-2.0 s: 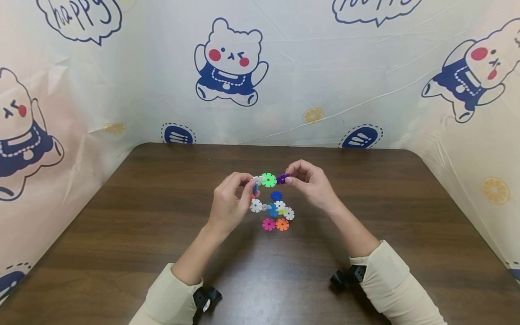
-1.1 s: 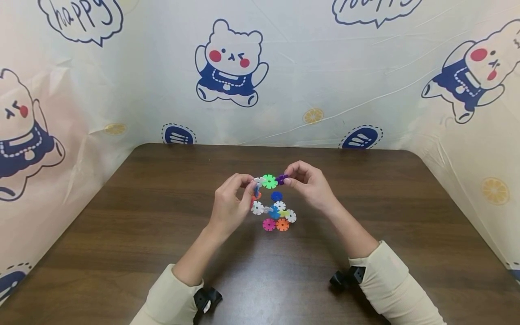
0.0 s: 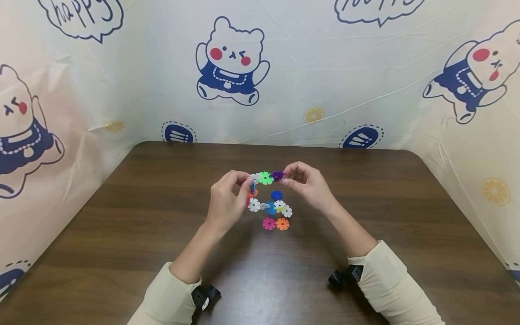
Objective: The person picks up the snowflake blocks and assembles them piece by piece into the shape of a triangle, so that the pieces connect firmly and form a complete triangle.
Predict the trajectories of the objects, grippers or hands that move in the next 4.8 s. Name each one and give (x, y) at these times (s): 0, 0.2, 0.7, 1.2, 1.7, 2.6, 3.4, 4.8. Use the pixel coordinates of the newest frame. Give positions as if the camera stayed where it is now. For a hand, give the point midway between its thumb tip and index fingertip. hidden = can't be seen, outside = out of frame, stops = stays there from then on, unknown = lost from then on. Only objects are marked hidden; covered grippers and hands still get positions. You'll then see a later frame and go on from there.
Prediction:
multicolored snowflake block chain: (256, 198) (252, 196) (236, 187) (233, 186) (234, 187) (235, 189) (249, 194) (260, 195)
purple snowflake block: (278, 175) (270, 169) (246, 154) (243, 152) (243, 155) (247, 157) (268, 168) (279, 174)
orange snowflake block: (283, 224) (283, 224) (283, 224) (283, 224) (282, 224) (282, 224) (288, 179) (289, 170)
left hand: (245, 181) (240, 178) (219, 167) (216, 166) (216, 167) (220, 169) (236, 177) (250, 188)
right hand: (276, 179) (275, 182) (275, 203) (275, 220) (275, 225) (277, 222) (285, 179) (286, 171)

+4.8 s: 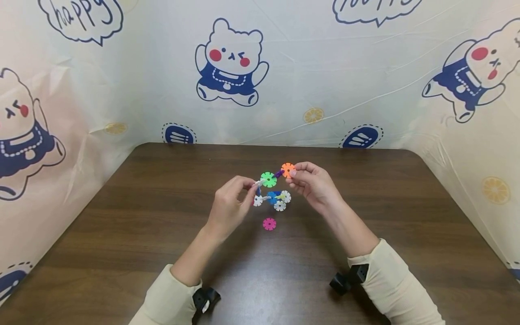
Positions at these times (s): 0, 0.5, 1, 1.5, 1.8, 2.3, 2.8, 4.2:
multicolored snowflake block chain: (260, 195) (260, 195) (263, 196) (265, 200) (264, 202) (253, 197) (242, 192) (237, 190)
purple snowflake block: (279, 174) (277, 176) (277, 177) (269, 184) (267, 184) (254, 180) (241, 175) (235, 171)
orange snowflake block: (288, 170) (286, 171) (285, 173) (279, 179) (276, 181) (264, 175) (248, 168) (242, 165)
left hand: (250, 188) (250, 191) (250, 184) (263, 185) (262, 187) (250, 181) (236, 175) (229, 172)
right hand: (285, 171) (283, 172) (282, 172) (275, 178) (273, 180) (276, 176) (274, 190) (279, 203)

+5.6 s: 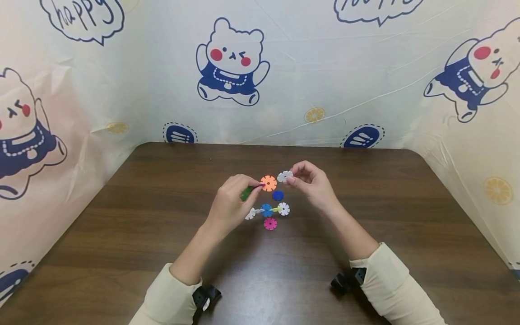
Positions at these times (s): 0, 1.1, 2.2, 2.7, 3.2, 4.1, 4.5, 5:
multicolored snowflake block chain: (254, 204) (254, 209) (244, 201) (239, 196) (239, 196) (241, 197) stops
purple snowflake block: (259, 186) (260, 189) (249, 182) (242, 177) (243, 177) (244, 178) (247, 179) (249, 181)
orange snowflake block: (268, 183) (268, 188) (257, 180) (250, 175) (252, 175) (253, 176) (255, 177) (257, 179)
white snowflake block: (285, 177) (280, 183) (269, 174) (260, 168) (261, 169) (263, 169) (265, 170) (267, 172)
dark blue snowflake block: (278, 195) (278, 195) (278, 195) (278, 195) (276, 194) (280, 195) (283, 195) (284, 185)
left hand: (254, 189) (253, 193) (242, 186) (237, 181) (237, 181) (239, 182) (240, 183) (243, 185)
right hand: (281, 177) (275, 184) (273, 185) (272, 192) (269, 195) (274, 194) (277, 191) (279, 180)

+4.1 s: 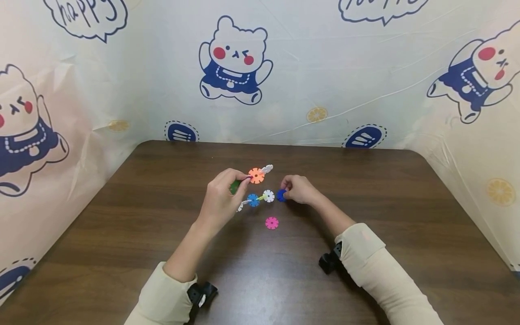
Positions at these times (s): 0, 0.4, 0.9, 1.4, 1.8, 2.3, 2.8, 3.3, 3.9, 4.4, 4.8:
multicolored snowflake block chain: (244, 196) (245, 197) (247, 199) (250, 201) (251, 202) (252, 201) (252, 200) (256, 206) (258, 209) (255, 209) (250, 201)
purple snowflake block: (247, 177) (249, 178) (251, 180) (255, 182) (257, 183) (257, 184) (258, 185) hidden hidden hidden hidden
orange snowflake block: (256, 175) (258, 176) (260, 178) (263, 181) (265, 182) (266, 182) (266, 183) (267, 186) (259, 187) (255, 188) (243, 182)
white snowflake block: (266, 169) (269, 170) (271, 172) (274, 174) (276, 176) (277, 175) (278, 179) (278, 179) (271, 183) (267, 183) (255, 174)
dark blue snowflake block: (282, 195) (286, 194) (287, 184) (288, 174) (288, 172) (287, 174) (286, 177) (288, 175) (280, 178) (275, 179) (263, 169)
left hand: (242, 181) (243, 182) (245, 184) (249, 187) (250, 188) (251, 187) (251, 188) (252, 186) (262, 187) (259, 185) (248, 176)
right hand: (276, 193) (279, 191) (282, 180) (285, 169) (284, 168) (281, 169) (280, 174) (281, 171) (275, 174) (272, 175) (266, 193)

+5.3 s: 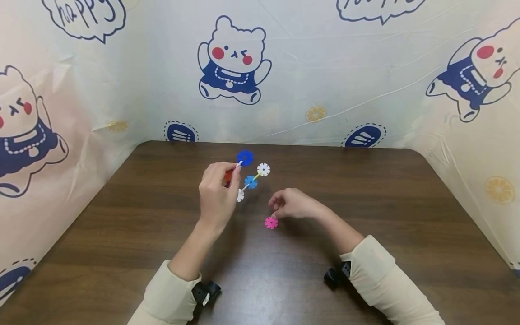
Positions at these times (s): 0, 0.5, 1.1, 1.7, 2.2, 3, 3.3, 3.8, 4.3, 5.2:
multicolored snowflake block chain: (242, 187) (240, 185) (239, 186) (242, 188) (245, 195) (254, 207) (254, 209) (255, 213) stops
orange snowflake block: (228, 176) (226, 176) (226, 176) (229, 177) (235, 179) (248, 188) (250, 189) (248, 192) (246, 190) hidden
white snowflake block: (239, 164) (236, 163) (235, 163) (239, 166) (246, 170) (263, 181) stops
dark blue snowflake block: (245, 158) (242, 157) (242, 157) (245, 159) (253, 164) (271, 178) stops
pink snowflake block: (271, 222) (271, 223) (272, 224) (271, 213) (278, 187) (290, 170) (288, 172) (283, 176) stops
left hand: (231, 167) (229, 166) (228, 166) (231, 169) (239, 173) (255, 186) stops
right hand: (265, 213) (266, 219) (267, 225) (267, 212) (275, 187) (287, 169) (285, 169) (279, 174) stops

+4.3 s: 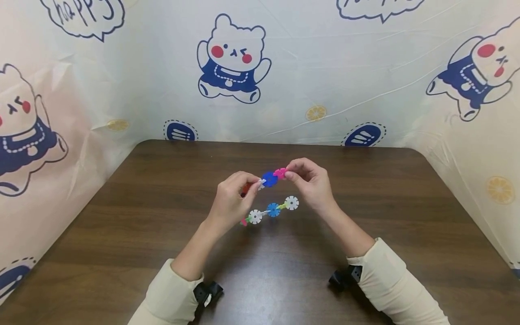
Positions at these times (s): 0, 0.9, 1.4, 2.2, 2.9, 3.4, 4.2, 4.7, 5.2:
multicolored snowflake block chain: (258, 210) (256, 212) (255, 205) (255, 197) (258, 199) (261, 199) stops
purple snowflake block: hidden hidden hidden (234, 189) (243, 194) (248, 195) (250, 198) (251, 196) (247, 204)
orange snowflake block: (245, 190) hidden hidden (235, 179) (245, 185) (250, 187) (253, 190) (251, 193) (250, 196)
white snowflake block: (261, 183) (263, 184) (250, 176) (238, 165) (249, 172) (255, 174) (258, 178) (260, 179) (256, 187)
dark blue snowflake block: (270, 180) (271, 181) (258, 167) (240, 154) (253, 161) (260, 165) (263, 168) (265, 170) (260, 178)
pink snowflake block: (281, 173) (282, 174) (267, 159) (244, 143) (258, 149) (266, 153) (269, 157) (270, 161) (266, 168)
left hand: (253, 185) (254, 185) (242, 174) (224, 162) (236, 168) (243, 170) (247, 174) (249, 170) (254, 162)
right hand: (278, 172) (280, 173) (288, 176) (282, 177) (272, 175) (269, 175) (267, 176) (269, 178) (267, 184)

